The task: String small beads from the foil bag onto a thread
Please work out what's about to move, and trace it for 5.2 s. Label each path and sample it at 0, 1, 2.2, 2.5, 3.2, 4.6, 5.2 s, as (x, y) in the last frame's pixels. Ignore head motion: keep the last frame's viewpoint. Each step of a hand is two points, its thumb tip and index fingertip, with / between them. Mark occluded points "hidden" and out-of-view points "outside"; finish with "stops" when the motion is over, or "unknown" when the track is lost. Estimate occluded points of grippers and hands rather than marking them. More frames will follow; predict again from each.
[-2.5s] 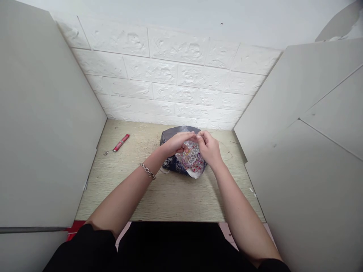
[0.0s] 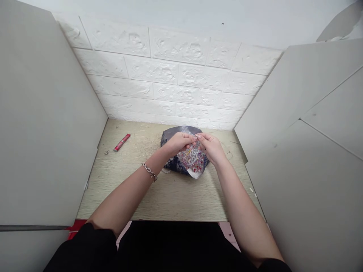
right hand: (197, 135)/(195, 136) (198, 136)/(196, 137) (198, 135)/(196, 136) (197, 136)/(195, 137) (196, 138)/(194, 137) (200, 133)/(206, 138) (196, 137)/(193, 136)

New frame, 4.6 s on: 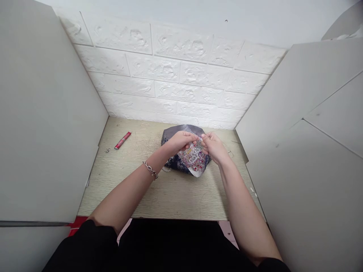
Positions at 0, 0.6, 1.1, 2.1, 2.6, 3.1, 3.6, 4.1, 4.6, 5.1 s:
right hand: (201, 132)/(207, 137) (197, 136)/(194, 135) (198, 136)/(196, 134) (199, 135)/(198, 135) (198, 136)/(196, 136) (198, 136)/(196, 136) (198, 137)/(196, 136) (198, 136)/(195, 136) (198, 138)/(194, 137) (199, 138)/(195, 139)

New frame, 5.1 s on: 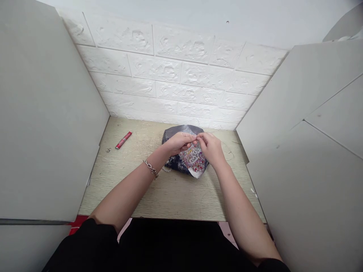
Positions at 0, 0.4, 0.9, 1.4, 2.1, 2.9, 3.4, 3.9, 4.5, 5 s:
right hand: (199, 138)/(195, 139) (201, 139)/(198, 140) (209, 131)/(204, 131) (212, 128)/(200, 124) (197, 137)/(195, 135) (199, 135)/(198, 134) stops

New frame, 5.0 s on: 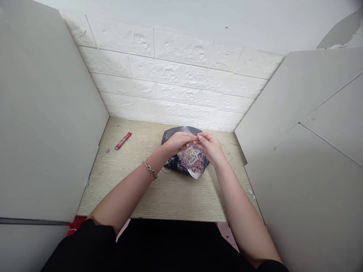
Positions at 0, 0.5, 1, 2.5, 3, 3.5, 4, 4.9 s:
thread strung with white beads: (166, 170) (167, 170) (167, 170) (167, 170) (167, 170) (173, 163) (179, 157) (181, 153)
left hand: (198, 138)/(196, 144) (198, 138)/(196, 144) (198, 138)/(197, 143) (198, 139)/(197, 144) (193, 128)/(200, 138) (197, 135)/(199, 145) (199, 136)/(202, 143) (167, 161)/(170, 161)
right hand: (198, 137)/(199, 136) (198, 137)/(199, 135) (199, 137)/(199, 136) (200, 137)/(196, 140) (206, 124)/(205, 128) (227, 92)/(223, 100) (229, 85)/(224, 92) (259, 72)/(244, 80)

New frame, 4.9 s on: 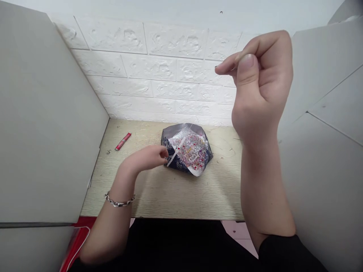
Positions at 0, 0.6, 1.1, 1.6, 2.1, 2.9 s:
thread strung with white beads: (176, 153) (176, 154) (178, 155) (173, 154) (177, 162) (187, 138)
left hand: (165, 160)/(169, 160) (167, 168)/(168, 169) (167, 159)/(167, 161) (152, 145)/(152, 133) (178, 139)/(182, 144) (191, 137)/(196, 138)
right hand: (251, 56)/(234, 67) (253, 43)/(239, 58) (287, 37)/(265, 47) (286, 102)/(281, 106) (212, 128)/(217, 131) (190, 100)/(191, 104)

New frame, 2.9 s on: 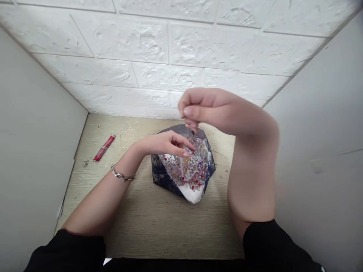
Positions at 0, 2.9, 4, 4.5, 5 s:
thread strung with white beads: (182, 166) (169, 151) (162, 143) (166, 151) (179, 158)
left hand: (189, 157)/(195, 152) (142, 136)/(146, 143) (176, 128)/(179, 117) (162, 124)/(159, 117) (152, 150)/(146, 154)
right hand: (187, 112)/(188, 120) (333, 77)/(308, 91) (182, 117)/(178, 127) (258, 80)/(244, 93) (326, 61)/(317, 67)

